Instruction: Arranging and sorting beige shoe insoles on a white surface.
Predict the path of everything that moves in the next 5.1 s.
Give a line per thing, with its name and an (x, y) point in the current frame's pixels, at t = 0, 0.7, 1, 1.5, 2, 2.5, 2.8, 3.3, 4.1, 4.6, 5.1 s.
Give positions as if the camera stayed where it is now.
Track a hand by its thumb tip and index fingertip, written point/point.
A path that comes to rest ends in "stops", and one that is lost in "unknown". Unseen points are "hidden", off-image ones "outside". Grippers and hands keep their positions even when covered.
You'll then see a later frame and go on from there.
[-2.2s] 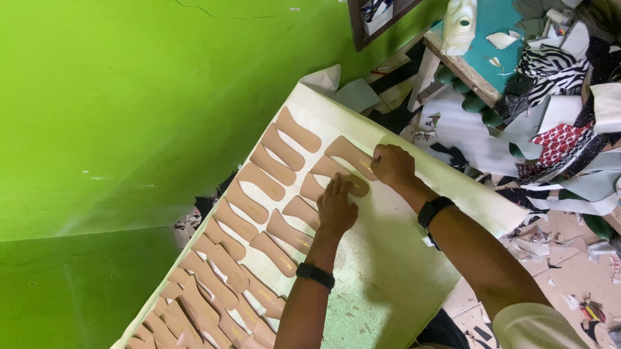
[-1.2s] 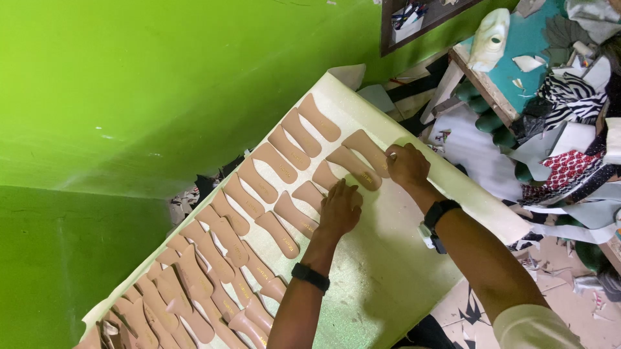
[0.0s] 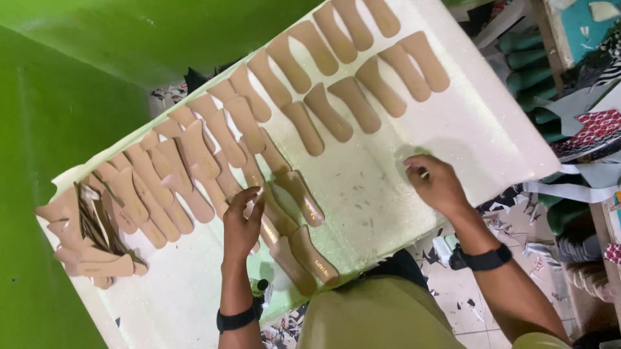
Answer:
beige insole with gold lettering: (292, 266) (257, 279) (264, 268) (267, 269) (239, 276) (140, 330) (132, 321) (141, 316) (125, 345) outside (127, 348)
left hand: (260, 202)/(258, 188) (252, 272)/(249, 263) (251, 273)/(249, 265) (262, 269)/(257, 262) (211, 307)/(207, 299) (145, 333)/(146, 323) (131, 327)/(132, 320) (136, 325)/(138, 319) outside outside outside
right hand: (410, 171)/(407, 163) (270, 264)/(273, 253) (267, 265)/(279, 241) (267, 263)/(262, 225) (238, 269)/(239, 256) (132, 319)/(138, 311) (121, 310)/(123, 301) (135, 307)/(138, 298) (110, 335)/(109, 332) (101, 341)/(102, 339) (103, 340)/(102, 336)

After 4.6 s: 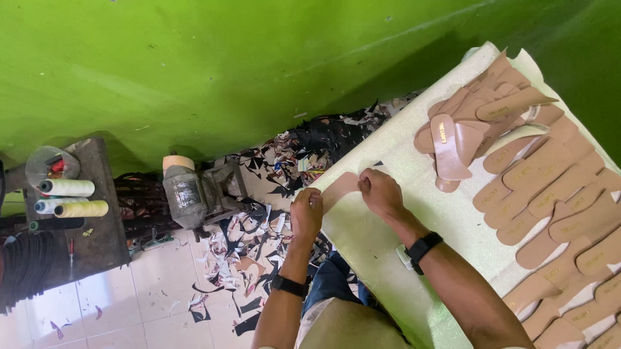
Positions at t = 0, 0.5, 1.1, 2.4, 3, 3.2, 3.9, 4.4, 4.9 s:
beige insole with gold lettering: (447, 147) (447, 147) (447, 147) (401, 231) (360, 222) (356, 217) (352, 212) (350, 211) (349, 206)
left hand: (317, 197)/(317, 193) (318, 197)/(315, 193) (322, 197)/(313, 186) (386, 250)/(381, 228) (338, 235)/(336, 232) (336, 234)/(332, 231) (331, 229)/(326, 229) (328, 227)/(321, 226) (320, 199)/(315, 196)
right hand: (361, 180)/(363, 179) (359, 178)/(361, 175) (431, 212)/(431, 202) (430, 217)/(432, 208) (389, 216)/(390, 209) (383, 206)/(384, 199) (376, 198)/(379, 193) (377, 196)/(379, 189) (427, 176)/(426, 171)

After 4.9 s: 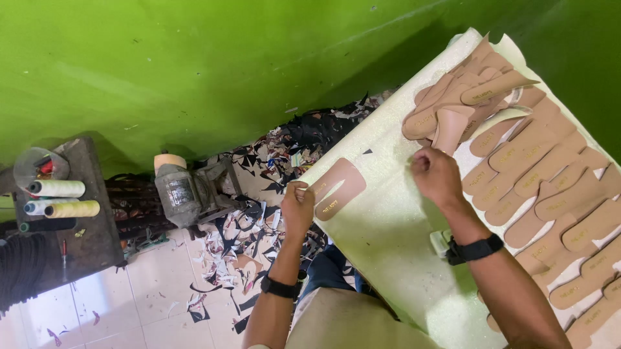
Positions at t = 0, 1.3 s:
right hand: (413, 164)/(412, 160) (445, 142)/(451, 142)

